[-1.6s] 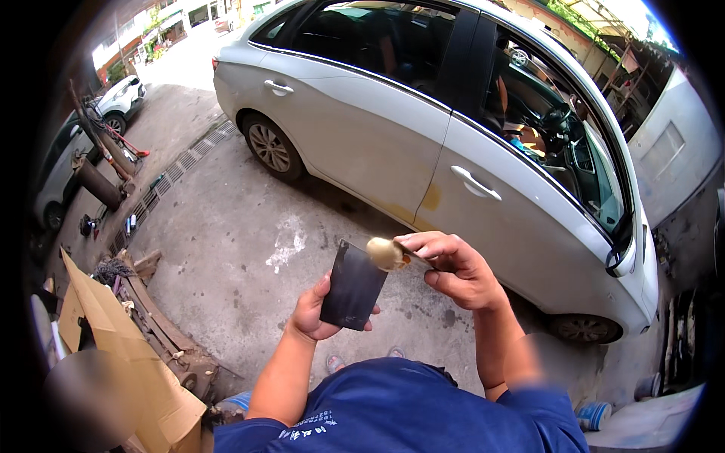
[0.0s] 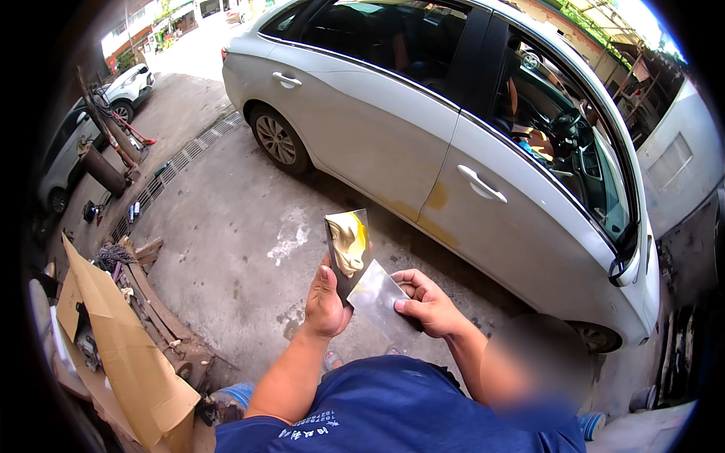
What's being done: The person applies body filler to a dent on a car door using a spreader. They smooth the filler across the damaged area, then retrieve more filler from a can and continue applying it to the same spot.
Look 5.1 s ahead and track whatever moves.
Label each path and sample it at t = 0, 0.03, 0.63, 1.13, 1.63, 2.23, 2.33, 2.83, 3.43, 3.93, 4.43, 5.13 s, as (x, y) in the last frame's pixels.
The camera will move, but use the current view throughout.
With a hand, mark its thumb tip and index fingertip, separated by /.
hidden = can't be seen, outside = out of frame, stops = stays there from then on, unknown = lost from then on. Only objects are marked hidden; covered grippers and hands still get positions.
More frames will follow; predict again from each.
dark metal spreader blade: (349, 254) (352, 254) (360, 299) (346, 262) (359, 299) (367, 261) (367, 270) (352, 267) (353, 291) (352, 266) (357, 306) (351, 272)
shiny metal spreader blade: (385, 304) (383, 300) (393, 273) (373, 233) (380, 246) (400, 272) (416, 257) (376, 231) (371, 251) (397, 289) (385, 266) (411, 281)
left hand: (320, 266)/(350, 236) (324, 268)/(354, 237) (323, 281)/(371, 277) (334, 269)/(343, 245) (321, 275)/(373, 271) (356, 278)/(364, 253) (350, 274)/(367, 261) (329, 262)/(358, 246) (320, 268)/(365, 260) (332, 273)/(357, 244) (322, 283)/(369, 279) (324, 270)/(352, 248)
right hand: (400, 299)/(392, 276) (394, 300)/(387, 277) (412, 289)/(388, 279) (404, 261)/(381, 237) (415, 265)/(388, 255) (409, 262)/(399, 235) (432, 254)/(424, 219) (398, 263)/(377, 241) (413, 271)/(380, 262) (406, 286)/(401, 267) (422, 288)/(398, 282) (426, 281)/(415, 255)

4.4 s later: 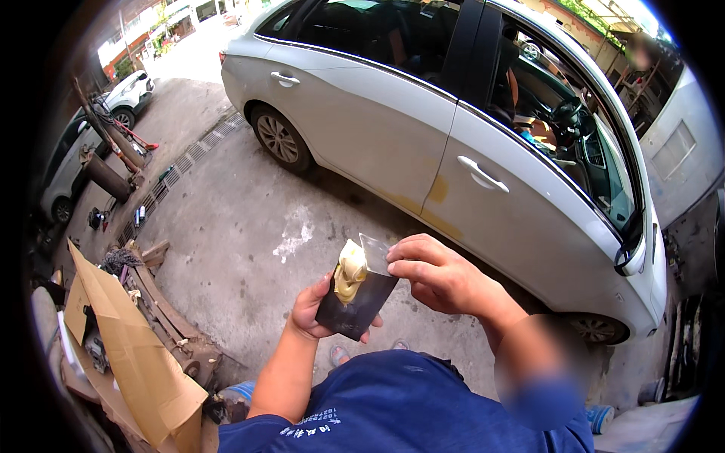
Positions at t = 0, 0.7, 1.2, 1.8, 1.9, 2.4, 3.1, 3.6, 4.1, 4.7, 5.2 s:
dark metal spreader blade: (356, 297) (349, 263) (360, 271) (358, 264) (345, 265) (348, 288) (352, 274) (355, 264) (341, 261) (336, 249) (341, 286)
shiny metal spreader blade: (381, 256) (410, 272) (419, 245) (372, 239) (368, 262) (368, 247) (404, 260) (399, 219) (374, 251) (384, 293) (371, 264)
left hand: (321, 274)/(367, 269) (321, 261)/(350, 240) (339, 264)/(364, 250) (335, 256)/(359, 235) (329, 258)/(346, 237) (314, 268)/(362, 259) (356, 272)/(366, 245) (327, 260)/(362, 243) (321, 258)/(341, 239) (310, 258)/(338, 229) (307, 273)/(354, 262)
right hand: (419, 278)/(393, 271) (424, 271)/(413, 245) (435, 252)/(424, 216) (392, 266)/(372, 245) (392, 285)/(371, 267) (405, 271)/(374, 260) (416, 247)/(407, 222) (416, 241)/(399, 219) (405, 277)/(378, 260) (394, 291)/(387, 268) (398, 282)/(375, 267)

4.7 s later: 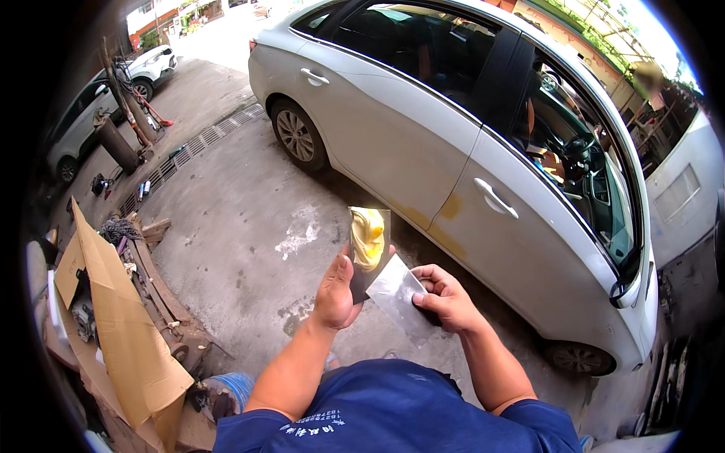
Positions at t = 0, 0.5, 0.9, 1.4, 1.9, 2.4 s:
dark metal spreader blade: (368, 249) (367, 286) (371, 259) (361, 268) (371, 249) (370, 280)
shiny metal spreader blade: (404, 298) (406, 267) (392, 236) (400, 249) (430, 272) (436, 269)
left hand: (343, 254)/(370, 231) (336, 268)/(382, 264) (350, 251)/(373, 235) (336, 252)/(371, 246) (344, 247)/(374, 228) (346, 260)/(384, 258)
right hand: (415, 297)/(409, 274) (427, 287)/(411, 269) (409, 265)/(393, 244) (433, 274)/(406, 259) (441, 272)/(438, 248) (440, 278)/(431, 264)

